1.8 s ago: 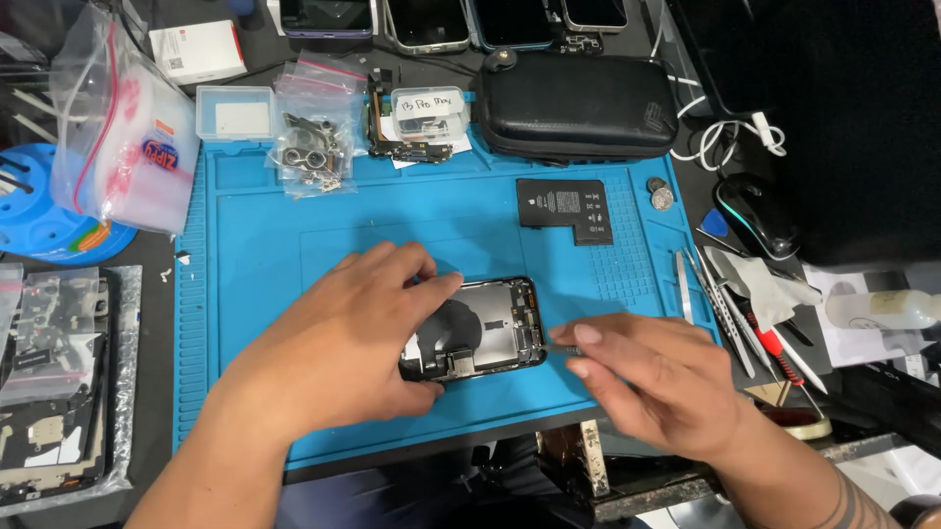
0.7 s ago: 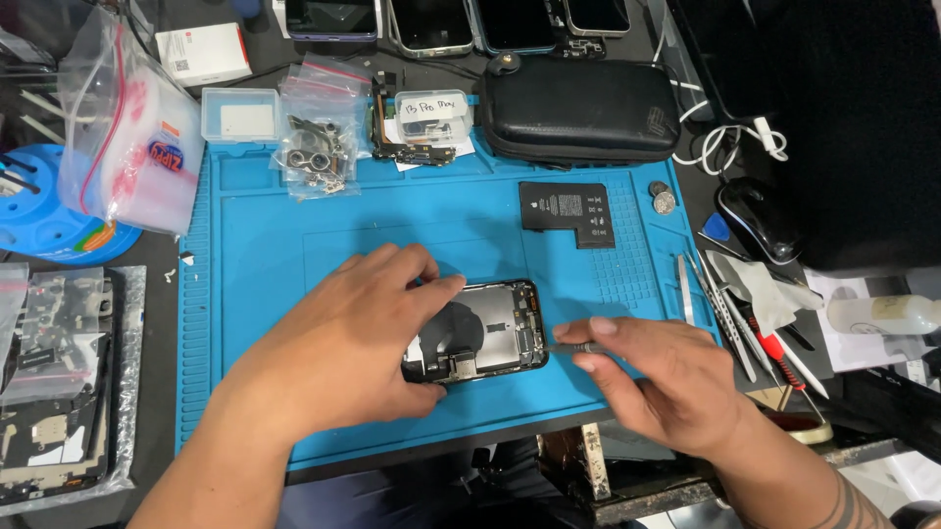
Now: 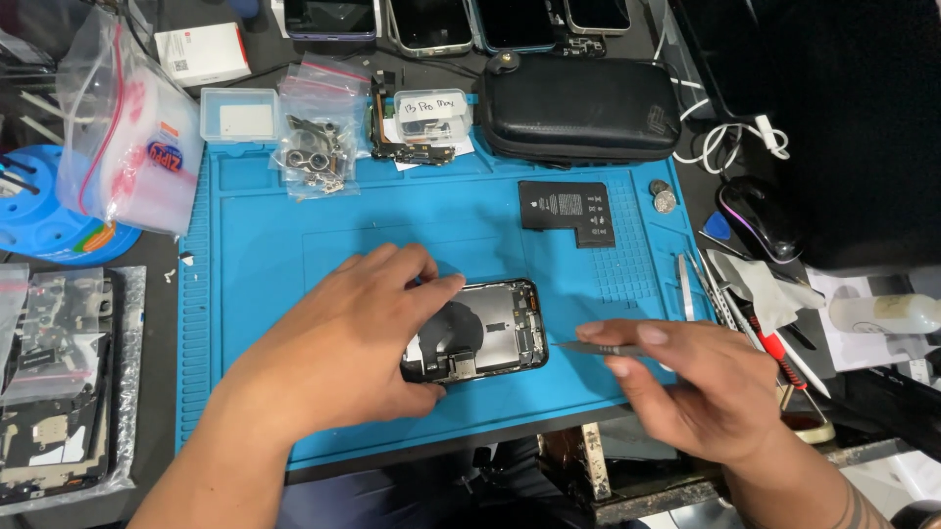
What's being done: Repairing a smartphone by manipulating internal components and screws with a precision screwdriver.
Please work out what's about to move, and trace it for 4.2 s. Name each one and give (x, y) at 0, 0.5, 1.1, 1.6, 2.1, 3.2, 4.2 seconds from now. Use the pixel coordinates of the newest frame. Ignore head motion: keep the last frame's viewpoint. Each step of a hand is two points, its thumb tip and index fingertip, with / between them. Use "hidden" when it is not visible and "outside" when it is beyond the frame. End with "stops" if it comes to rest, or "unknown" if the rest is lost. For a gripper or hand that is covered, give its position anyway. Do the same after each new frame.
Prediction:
silver precision screwdriver: (610, 350) (762, 318) (743, 298) (748, 297) (796, 330) (597, 393) (633, 375)
metal tweezers: (726, 309) (726, 309) (722, 291) (733, 291) (769, 298) (572, 353) (605, 331)
left hand: (434, 400)/(457, 285) (431, 401)/(457, 286) (433, 403)/(453, 288) (364, 346)/(166, 281) (421, 404)/(445, 288) (439, 417)/(448, 288) (435, 415)/(449, 289)
right hand: (616, 365)/(640, 332) (727, 329)/(789, 368) (711, 307)/(732, 300) (715, 303)/(754, 323) (754, 329)/(770, 267) (594, 391)/(577, 346) (603, 359)/(602, 331)

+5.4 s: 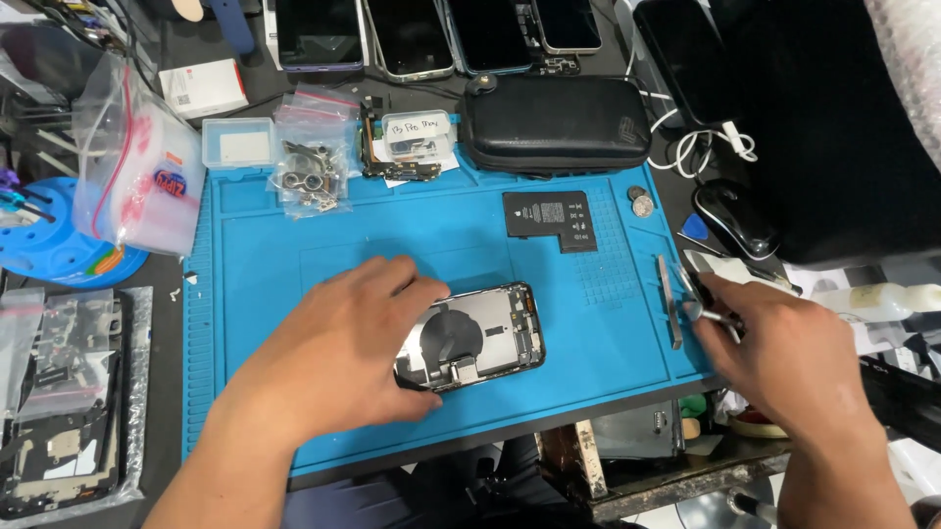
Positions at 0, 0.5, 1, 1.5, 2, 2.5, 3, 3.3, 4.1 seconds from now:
silver precision screwdriver: (710, 314) (822, 303) (774, 333) (872, 380) (619, 384) (612, 384) (602, 380) (596, 379) (607, 378)
red and black screwdriver: (757, 339) (757, 339) (795, 335) (812, 335) (569, 329) (561, 331) (550, 332) stops
metal tweezers: (697, 292) (721, 322) stops
left hand: (431, 409)/(437, 300) (426, 411)/(441, 301) (426, 410)/(441, 297) (438, 412)/(449, 297) (458, 395)/(517, 327) (462, 396)/(517, 331) (457, 392)/(518, 327) (458, 393)/(519, 327) (465, 397)/(510, 336)
right hand: (707, 319)/(706, 276) (784, 299)/(794, 278) (765, 338)/(758, 319) (796, 351)/(786, 329) (572, 347)/(578, 304) (562, 350)/(571, 308) (540, 354)/(556, 310) (535, 361)/(548, 312) (546, 349)/(556, 310)

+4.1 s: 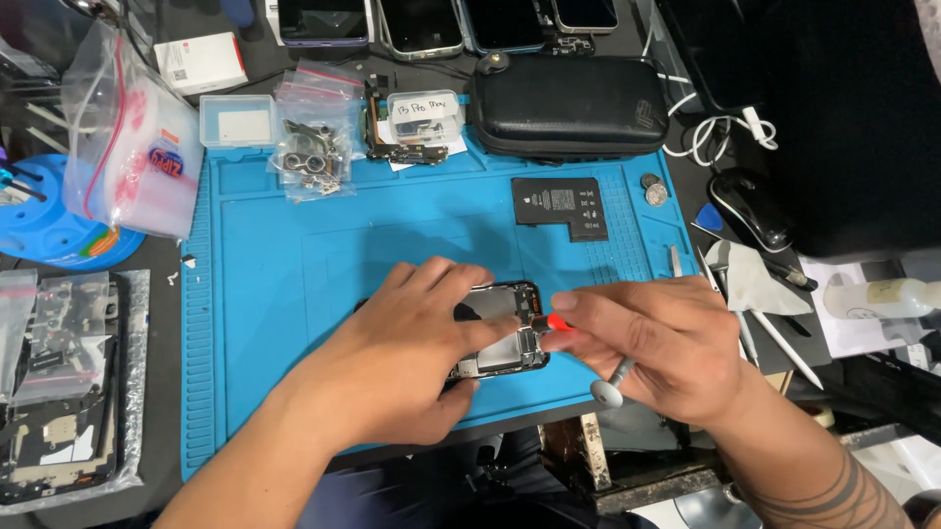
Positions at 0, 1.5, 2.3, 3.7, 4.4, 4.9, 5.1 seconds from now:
silver precision screwdriver: (619, 375) (621, 377) (626, 382) (618, 379) (710, 336) (852, 319) (798, 330)
red and black screwdriver: (562, 322) (550, 322) (555, 327) (551, 325) (631, 287) (823, 331) (819, 367)
left hand: (469, 389)/(516, 328) (467, 395)/(511, 302) (555, 333)/(568, 351) (558, 344)/(558, 331) (543, 318)/(539, 301) (526, 272)/(543, 290) (554, 251)/(593, 264)
right hand: (555, 343)/(567, 303) (568, 336)/(554, 295) (569, 338)/(557, 302) (561, 344)/(558, 302) (644, 288)/(700, 231) (799, 292)/(808, 226) (794, 335)/(766, 276)

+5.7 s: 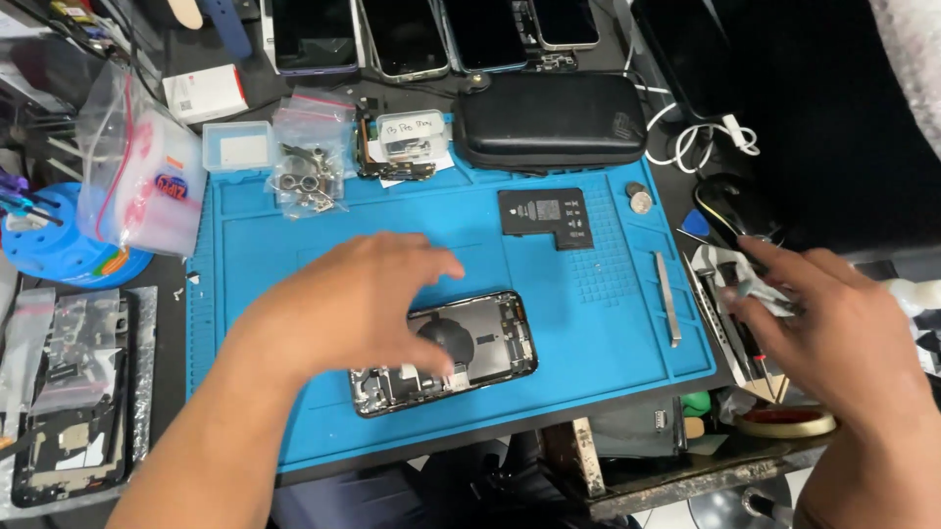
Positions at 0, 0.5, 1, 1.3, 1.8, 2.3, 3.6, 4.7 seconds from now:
silver precision screwdriver: (753, 295) (557, 255) (473, 252) (735, 221) (678, 304) stops
red and black screwdriver: (747, 338) (747, 338) (747, 338) (747, 338) (747, 338) (735, 298) (530, 278) (521, 287)
left hand: (446, 373)/(454, 281) (424, 402)/(459, 318) (422, 403)/(453, 328) (416, 398)/(454, 321) (422, 407)/(461, 314) (425, 408)/(461, 313) (432, 412)/(508, 283) (434, 412)/(501, 285)
right hand: (730, 301)/(748, 239) (637, 288)/(615, 277) (551, 296)/(567, 235) (747, 241)/(768, 178) (682, 319)/(688, 276) (745, 324)/(745, 304) (539, 298)/(550, 244) (521, 307)/(541, 263)

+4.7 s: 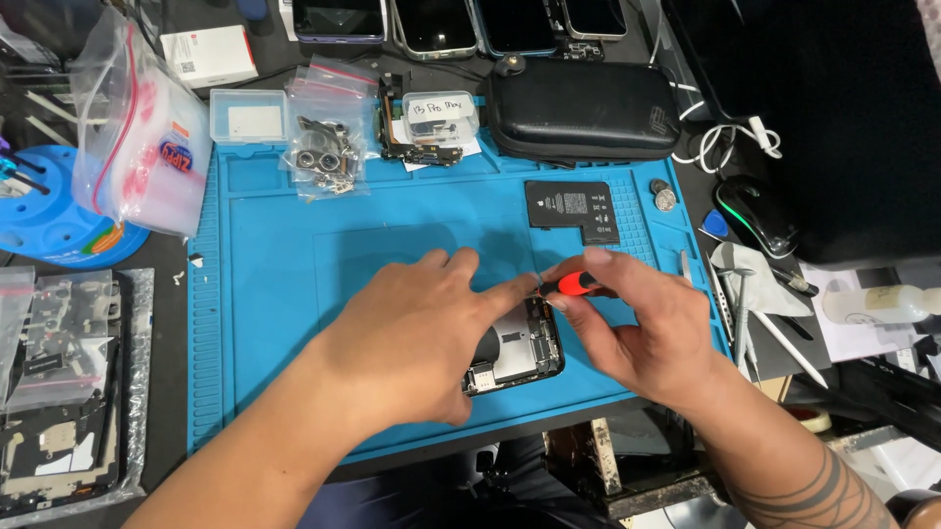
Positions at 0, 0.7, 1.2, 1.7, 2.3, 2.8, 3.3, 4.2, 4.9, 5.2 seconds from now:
red and black screwdriver: (575, 284) (581, 275) (584, 274) (582, 271) (581, 274) (580, 277) (578, 273) (606, 271) (577, 280) (578, 276)
left hand: (457, 412)/(530, 280) (443, 427)/(436, 314) (430, 422)/(426, 322) stops
right hand: (558, 304)/(587, 259) (575, 288)/(581, 243) (585, 282)/(582, 237) (581, 282)/(586, 238) (580, 290)/(593, 241) (588, 289)/(591, 251) (589, 285)/(594, 242) (598, 290)/(636, 234) (572, 297)/(587, 255) (580, 291)/(595, 242)

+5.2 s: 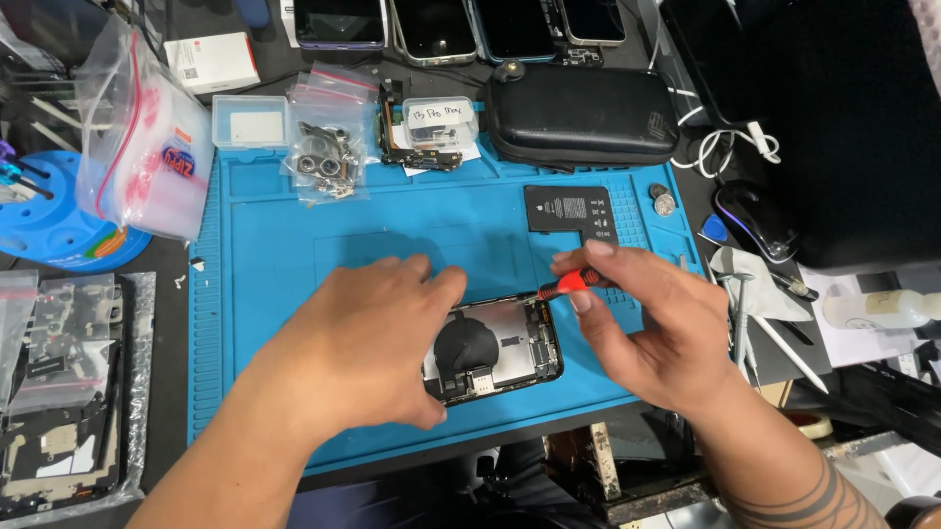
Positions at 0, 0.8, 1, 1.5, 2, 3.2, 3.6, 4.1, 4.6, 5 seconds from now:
silver precision screwdriver: (741, 317) (741, 317) (741, 317) (741, 317) (741, 317) (741, 317) (741, 317) (741, 317) (800, 312) (647, 286)
red and black screwdriver: (573, 282) (575, 282) (573, 283) (615, 264) (745, 319) (688, 324) (771, 335) (791, 350) stops
left hand: (427, 428)/(429, 325) (426, 429)/(432, 323) (426, 428)/(432, 323) (425, 425)/(428, 325) (417, 415)/(417, 328) (418, 417)/(417, 329) (418, 412)/(417, 329) (415, 409)/(417, 325) (418, 415)/(417, 328) (425, 425)/(424, 322)
right hand: (577, 296)/(592, 247) (575, 298)/(595, 247) (571, 296)/(591, 248) (615, 281)/(651, 221) (724, 326)/(758, 309) (671, 331)/(625, 274) (750, 364)/(722, 241) (773, 334)/(779, 312) (801, 305)/(797, 292) (630, 305)/(667, 239)

